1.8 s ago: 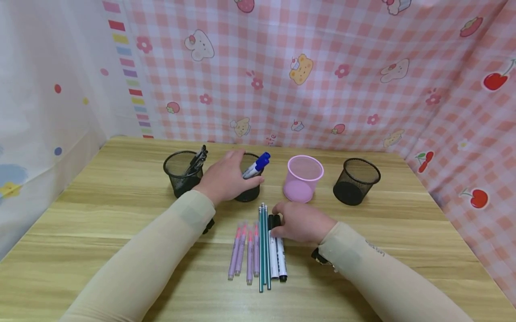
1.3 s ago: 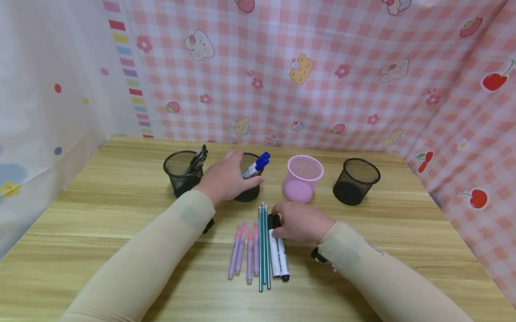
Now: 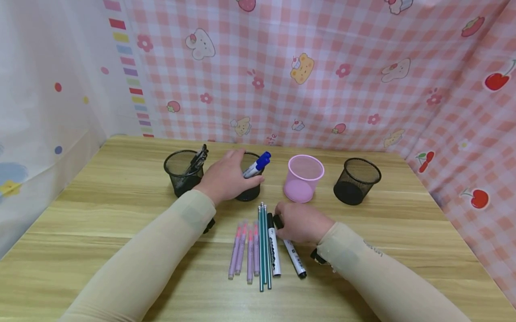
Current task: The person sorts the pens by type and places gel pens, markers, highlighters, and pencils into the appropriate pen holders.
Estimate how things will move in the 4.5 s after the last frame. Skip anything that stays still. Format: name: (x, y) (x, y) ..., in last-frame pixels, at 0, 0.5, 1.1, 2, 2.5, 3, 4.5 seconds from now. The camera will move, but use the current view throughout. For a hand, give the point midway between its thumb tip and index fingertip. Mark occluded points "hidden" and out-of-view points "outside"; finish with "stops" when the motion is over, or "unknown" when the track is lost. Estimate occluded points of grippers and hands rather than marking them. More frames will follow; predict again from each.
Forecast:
white marker with black cap and black end: (291, 249) (292, 247) (287, 227) (293, 171) (294, 153) (278, 157) (255, 171)
right hand: (273, 222) (274, 220) (272, 203) (307, 156) (313, 145) (293, 148) (264, 162)

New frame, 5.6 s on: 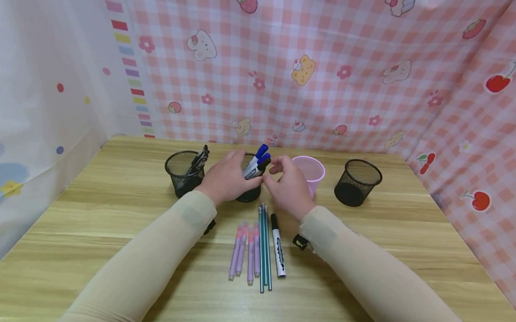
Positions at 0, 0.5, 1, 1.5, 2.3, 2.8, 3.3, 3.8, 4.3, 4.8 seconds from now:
white marker with black cap: (277, 246) (277, 246) (280, 247) (287, 250) (288, 249) (288, 249) (281, 234) (270, 195) (274, 170) (276, 159)
right hand: (264, 168) (269, 207) (268, 224) (272, 224) (274, 225) (274, 225) (270, 206) (277, 175) (291, 154) (294, 147)

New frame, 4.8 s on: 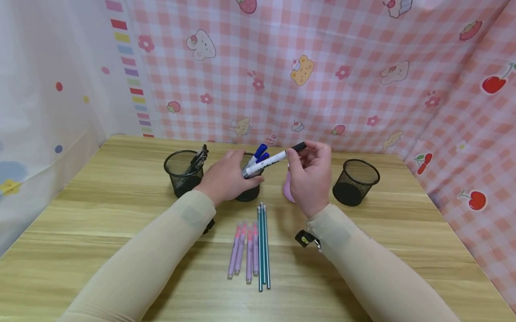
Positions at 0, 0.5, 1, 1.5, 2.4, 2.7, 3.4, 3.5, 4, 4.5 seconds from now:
white marker with black cap: (275, 158) (273, 153) (265, 156) (261, 160) (253, 169) stops
right hand: (292, 147) (290, 143) (281, 147) (276, 150) (268, 156) (263, 161) (268, 159) (275, 156) (294, 157) (296, 168)

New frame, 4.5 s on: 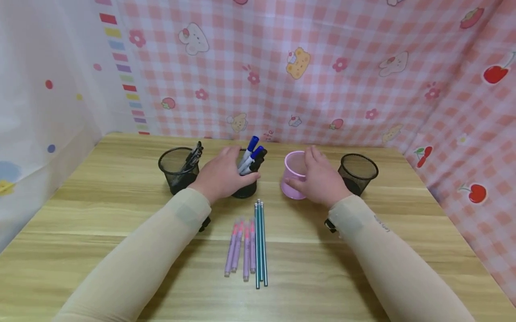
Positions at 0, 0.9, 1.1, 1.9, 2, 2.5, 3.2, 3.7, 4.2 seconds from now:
purple and pink highlighter: (231, 249) (231, 249) (231, 249) (230, 249) (230, 249) (225, 247) (212, 245) (209, 238) (237, 195)
left hand: (250, 160) (255, 166) (254, 187) (233, 231) (234, 231) (232, 229) (224, 226) (229, 215) (245, 177)

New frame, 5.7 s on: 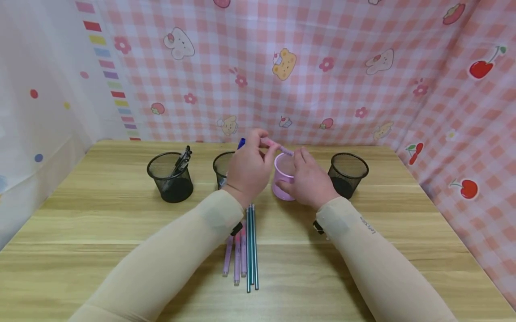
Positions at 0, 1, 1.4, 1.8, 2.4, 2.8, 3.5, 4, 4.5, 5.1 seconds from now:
purple and pink highlighter: (277, 146) (280, 163) (283, 172) (287, 169) stops
purple and pink highlighter: (229, 250) (229, 250) (229, 250) (229, 250) (229, 250) (229, 250) (218, 246) (213, 244) (216, 234) (235, 207)
left hand: (271, 140) (273, 150) (276, 156) (277, 159) (244, 195) (229, 221) (228, 226) (227, 222) (233, 212) (239, 187)

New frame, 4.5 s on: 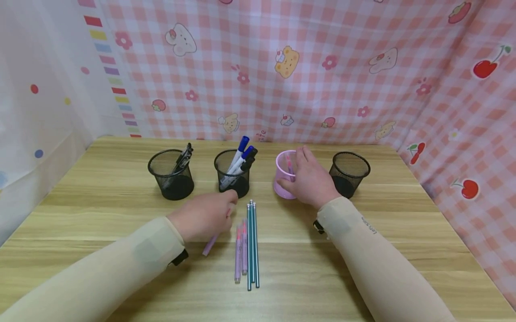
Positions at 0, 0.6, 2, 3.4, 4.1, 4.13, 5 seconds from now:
purple and pink highlighter: (217, 233) (236, 205) (257, 164) (274, 161) (285, 173) stops
left hand: (234, 211) (240, 186) (246, 152) (262, 150) (270, 156) (270, 156) (272, 180)

